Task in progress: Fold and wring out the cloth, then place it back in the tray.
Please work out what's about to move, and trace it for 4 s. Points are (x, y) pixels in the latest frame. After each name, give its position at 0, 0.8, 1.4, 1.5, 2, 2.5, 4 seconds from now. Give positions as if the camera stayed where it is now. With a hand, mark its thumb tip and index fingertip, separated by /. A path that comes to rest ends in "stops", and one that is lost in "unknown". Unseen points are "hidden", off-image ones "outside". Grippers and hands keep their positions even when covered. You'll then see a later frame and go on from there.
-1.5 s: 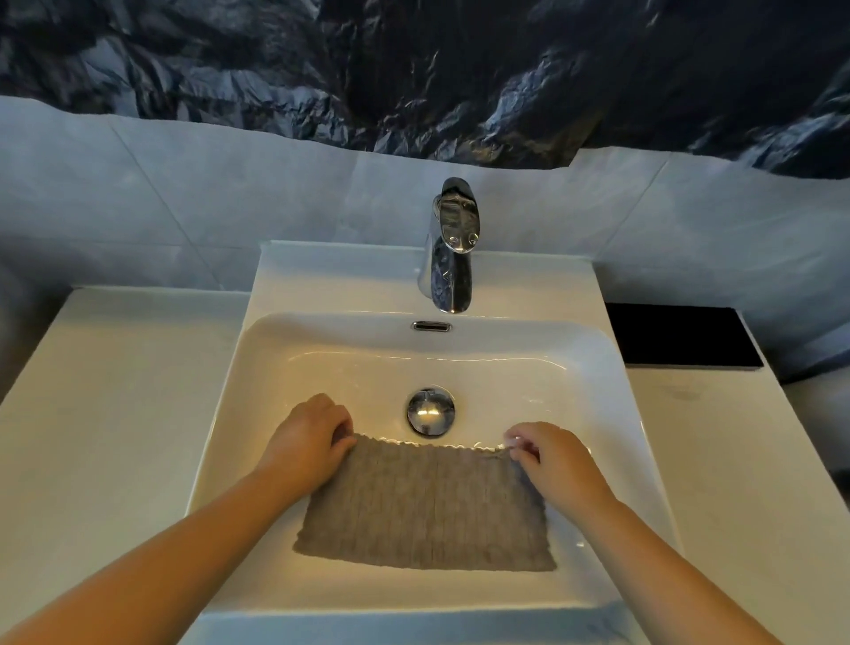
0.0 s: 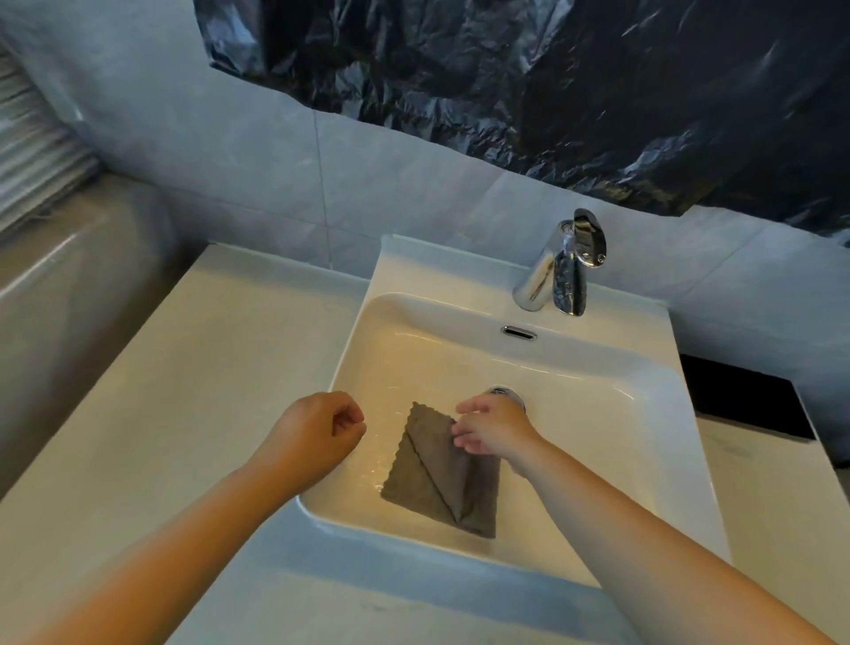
gray-brown cloth: (445, 472) (453, 470) (452, 463) (456, 458) (462, 443) (495, 422) (721, 326)
left hand: (365, 419)/(368, 419) (396, 474)/(400, 474) (407, 479)/(400, 480) (411, 462)/(398, 464) (450, 410)/(441, 394) (468, 434)/(453, 424) (758, 354)/(681, 349)
right hand: (462, 422)/(457, 412) (515, 481)/(506, 474) (492, 502)/(485, 509) (497, 490)/(491, 498) (488, 441)/(503, 436) (530, 401)/(540, 393) (841, 294)/(765, 293)

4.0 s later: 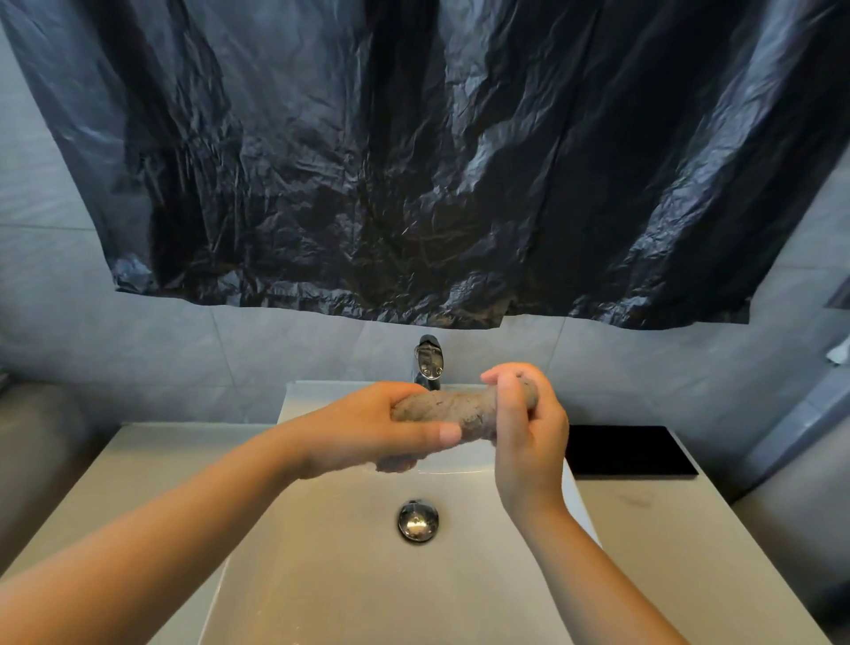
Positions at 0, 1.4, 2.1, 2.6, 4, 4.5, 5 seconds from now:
gray-brown cloth: (458, 414) (446, 438) (438, 463) (438, 477) (730, 534) (750, 487) (650, 448)
left hand: (469, 429)/(453, 433) (448, 442)/(457, 471) (431, 477)/(418, 459) (427, 489)/(417, 470) (732, 513)/(703, 525) (741, 471)/(723, 492) (637, 429)/(619, 439)
right hand: (505, 380)/(482, 385) (479, 390)/(470, 421) (453, 436)/(454, 458) (450, 469)/(453, 490) (755, 524)/(737, 517) (775, 478)/(761, 459) (673, 442)/(665, 439)

